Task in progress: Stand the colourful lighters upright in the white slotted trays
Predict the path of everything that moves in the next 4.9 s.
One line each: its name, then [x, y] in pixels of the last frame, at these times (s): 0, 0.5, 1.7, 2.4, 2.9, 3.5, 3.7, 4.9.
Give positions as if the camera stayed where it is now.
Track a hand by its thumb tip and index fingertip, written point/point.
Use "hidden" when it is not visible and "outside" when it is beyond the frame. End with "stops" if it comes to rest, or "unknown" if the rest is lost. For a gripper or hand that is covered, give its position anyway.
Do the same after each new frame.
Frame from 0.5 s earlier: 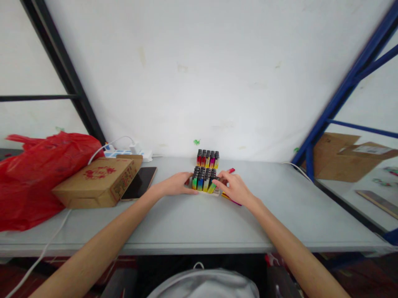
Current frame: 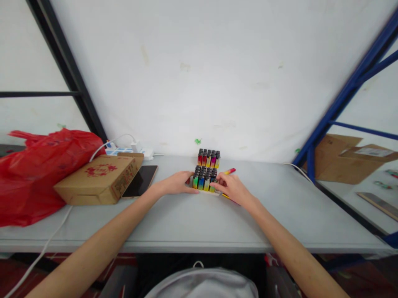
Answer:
magenta and yellow lighter: [229, 198] [229, 198] [236, 173] [231, 174] [224, 176] [220, 177] stops
right hand: [208, 185]/[217, 187] [238, 169]/[238, 169] [233, 164]/[231, 172] [222, 172]/[231, 182] [222, 171]/[224, 178] [218, 176]/[219, 179] [231, 170]/[226, 168] [226, 166]/[232, 179]

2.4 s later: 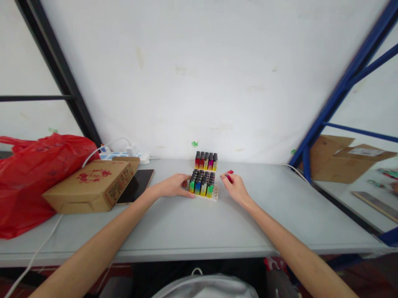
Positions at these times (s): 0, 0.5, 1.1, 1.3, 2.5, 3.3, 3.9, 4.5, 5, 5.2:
magenta and yellow lighter: [229, 177] [222, 179] [218, 180] [217, 181] [217, 181] [217, 181] hidden hidden hidden hidden
red and yellow lighter: [229, 172] [229, 172] [229, 172] [226, 174] [231, 172] [224, 181] [219, 182] stops
red and yellow lighter: [241, 197] [241, 197] [241, 197] [241, 197] hidden hidden hidden [236, 184] [229, 176] [227, 179]
right hand: [220, 175]/[229, 185] [219, 174]/[222, 181] [216, 179]/[217, 182] [229, 173]/[224, 171] [224, 168]/[230, 181] [220, 177]/[226, 187] [215, 184]/[220, 189] [231, 186]/[233, 189] [226, 176]/[223, 182] [224, 176]/[228, 187]

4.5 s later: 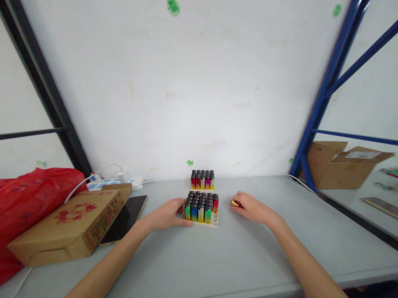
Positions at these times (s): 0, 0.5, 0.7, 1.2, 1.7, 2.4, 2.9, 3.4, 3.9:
red and yellow lighter: [237, 204] [227, 197] [225, 200] [231, 197] [232, 191] [228, 199] [227, 212] [217, 207] [215, 204]
right hand: [232, 207]/[235, 210] [225, 196]/[223, 202] [223, 196]/[229, 208] [222, 194]/[226, 196] [224, 188]/[230, 199] [218, 195]/[227, 207] [216, 202]/[229, 215] [213, 206]/[216, 211] [211, 222]/[220, 211]

